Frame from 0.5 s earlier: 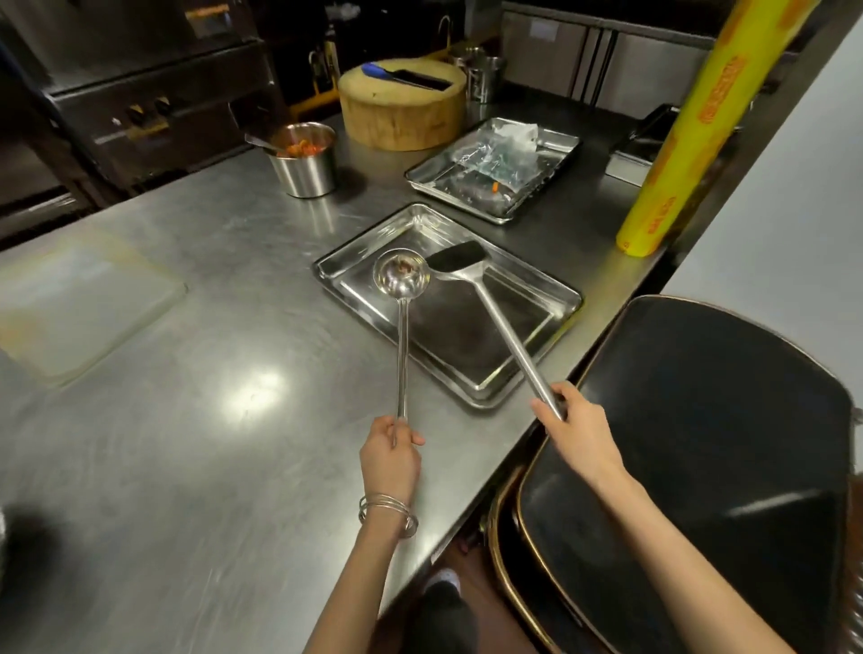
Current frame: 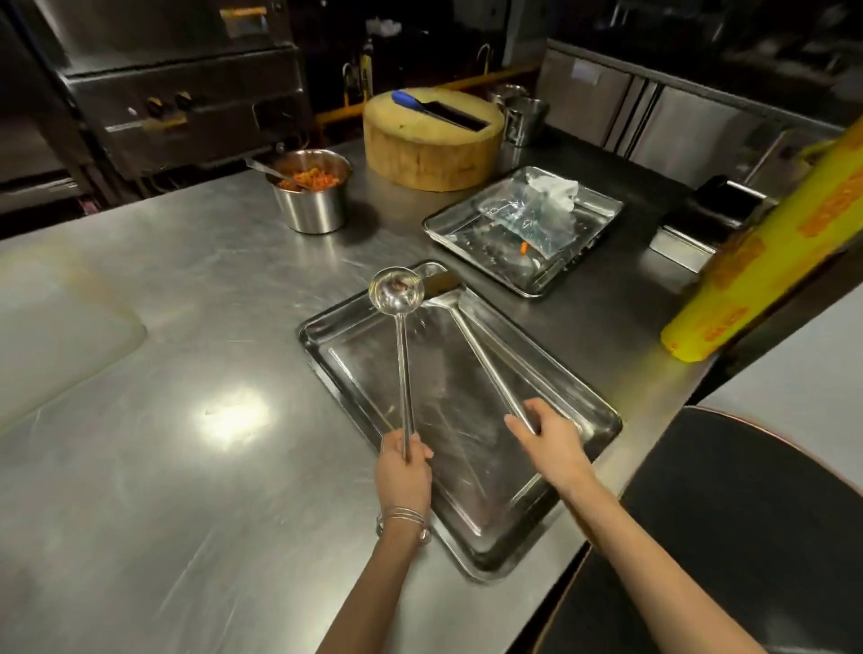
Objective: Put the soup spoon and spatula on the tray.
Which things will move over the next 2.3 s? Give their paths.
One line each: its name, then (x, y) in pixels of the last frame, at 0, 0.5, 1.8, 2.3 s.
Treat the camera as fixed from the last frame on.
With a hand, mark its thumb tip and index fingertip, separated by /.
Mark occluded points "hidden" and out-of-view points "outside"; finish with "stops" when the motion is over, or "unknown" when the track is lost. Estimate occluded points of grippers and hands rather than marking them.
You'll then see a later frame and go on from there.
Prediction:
steel soup ladle: (402, 361) (412, 369) (417, 386) (417, 386)
left hand: (412, 436)/(422, 443) (436, 416)/(431, 416) (437, 488)/(407, 446) (428, 485)/(410, 443)
right hand: (508, 414)/(520, 405) (488, 386)/(493, 379) (492, 412)/(496, 378) (506, 403)/(505, 369)

